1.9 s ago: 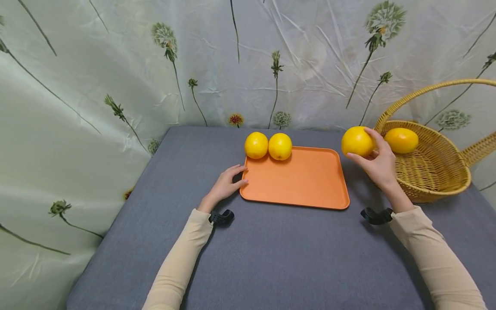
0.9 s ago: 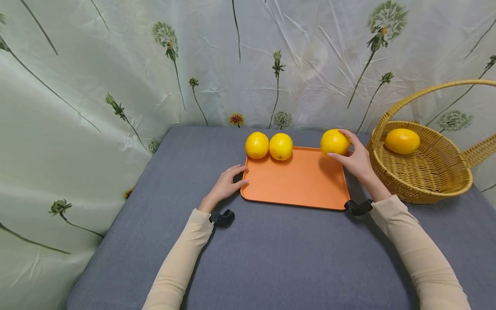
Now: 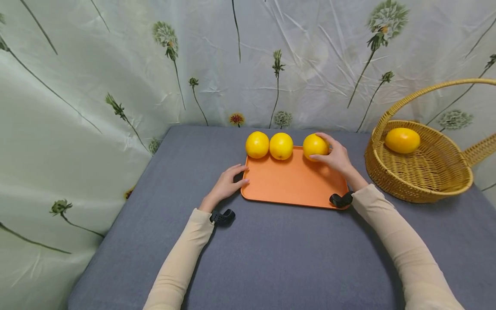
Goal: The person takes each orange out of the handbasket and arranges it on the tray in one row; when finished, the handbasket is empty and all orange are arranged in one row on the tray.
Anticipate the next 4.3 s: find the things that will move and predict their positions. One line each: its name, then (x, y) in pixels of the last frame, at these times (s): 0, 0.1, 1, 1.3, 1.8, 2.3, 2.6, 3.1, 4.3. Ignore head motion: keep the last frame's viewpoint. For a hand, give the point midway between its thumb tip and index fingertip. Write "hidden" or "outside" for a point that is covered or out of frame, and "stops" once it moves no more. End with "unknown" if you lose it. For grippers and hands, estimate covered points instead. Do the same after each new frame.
orange: (315, 147) (314, 148) (305, 149) stops
right hand: (313, 144) (311, 145) (301, 148) (304, 149) (317, 149) (338, 145) (354, 141) (376, 140) (407, 124)

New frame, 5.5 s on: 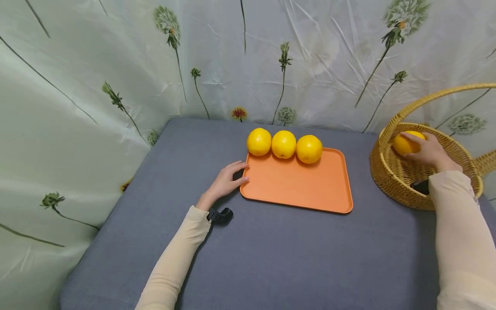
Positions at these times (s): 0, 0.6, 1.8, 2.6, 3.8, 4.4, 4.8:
orange: (409, 144) hidden (419, 143) (429, 140) (421, 141) (382, 151) (365, 153)

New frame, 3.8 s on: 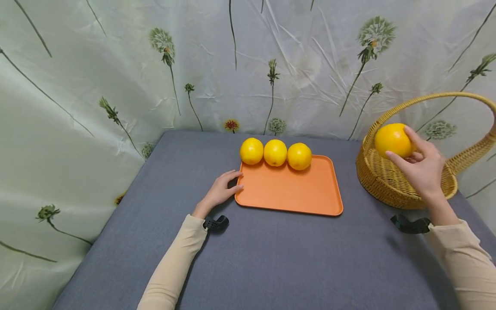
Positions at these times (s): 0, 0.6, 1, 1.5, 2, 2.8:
orange: (394, 141) (362, 152) (348, 154) (337, 158) (326, 158) (324, 158)
right hand: (397, 141) (366, 151) (350, 154) (337, 156) (326, 155) (322, 156)

